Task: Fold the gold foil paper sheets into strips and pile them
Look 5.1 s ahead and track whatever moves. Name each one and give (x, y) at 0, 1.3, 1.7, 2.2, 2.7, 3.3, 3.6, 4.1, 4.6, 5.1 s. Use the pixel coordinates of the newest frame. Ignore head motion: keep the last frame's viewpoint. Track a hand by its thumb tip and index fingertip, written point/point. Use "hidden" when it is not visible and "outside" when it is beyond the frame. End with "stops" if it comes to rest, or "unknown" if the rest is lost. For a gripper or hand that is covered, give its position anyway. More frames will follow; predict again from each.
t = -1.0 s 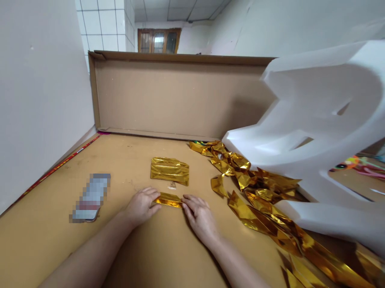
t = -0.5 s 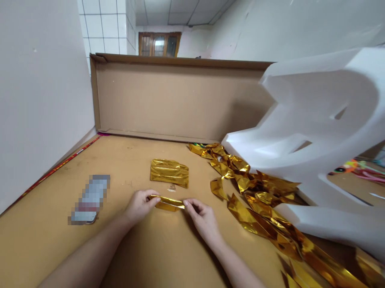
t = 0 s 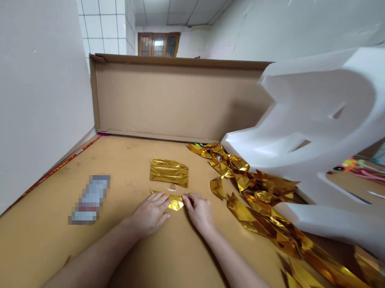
folded gold foil strip: (170, 202) (169, 201) (169, 203) (170, 205) (170, 200) (168, 183) (167, 187) stops
left hand: (167, 213)/(172, 202) (159, 203)/(163, 204) (157, 200)/(158, 204) (156, 201)/(158, 203) (157, 194)/(161, 193) (154, 183)/(158, 184) (156, 184)/(159, 185) (157, 186)/(157, 183) stops
right hand: (183, 194)/(181, 200) (181, 202)/(175, 197) (183, 197)/(178, 201) (182, 203)/(184, 205) (184, 201)/(186, 206) (179, 179)/(181, 184) (176, 186)/(176, 189) stops

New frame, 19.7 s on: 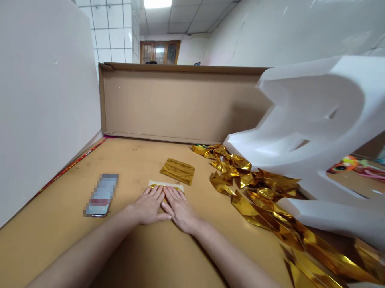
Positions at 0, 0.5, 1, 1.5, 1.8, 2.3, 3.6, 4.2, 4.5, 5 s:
left hand: (172, 215)/(166, 190) (171, 216)/(163, 189) (171, 215)/(163, 190) (170, 214)/(160, 190) (171, 213)/(160, 190) (172, 219)/(167, 193) (171, 223)/(166, 195) (171, 223)/(168, 193) (165, 206)/(164, 195) (152, 194)/(157, 192)
right hand: (160, 201)/(162, 188) (160, 204)/(164, 189) (161, 204)/(164, 190) (167, 204)/(171, 190) (166, 205)/(170, 190) (165, 202)/(167, 190) (167, 205)/(170, 191) (161, 206)/(163, 190) (169, 202)/(171, 190) (180, 195)/(175, 189)

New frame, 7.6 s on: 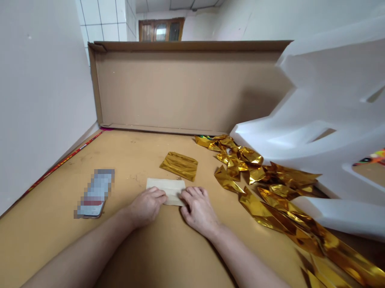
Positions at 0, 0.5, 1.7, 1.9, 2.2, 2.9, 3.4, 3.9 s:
left hand: (161, 203)/(167, 206) (163, 207)/(168, 204) (163, 206)/(167, 204) (163, 206)/(166, 204) (161, 204)/(160, 204) (160, 205)/(154, 202) (158, 204)/(151, 200) (157, 203)/(151, 200)
right hand: (184, 204)/(178, 201) (164, 210)/(164, 199) (164, 210)/(164, 198) (164, 209)/(164, 198) (165, 208)/(165, 196) (177, 201)/(178, 198) (178, 203)/(179, 199) (180, 203)/(183, 199)

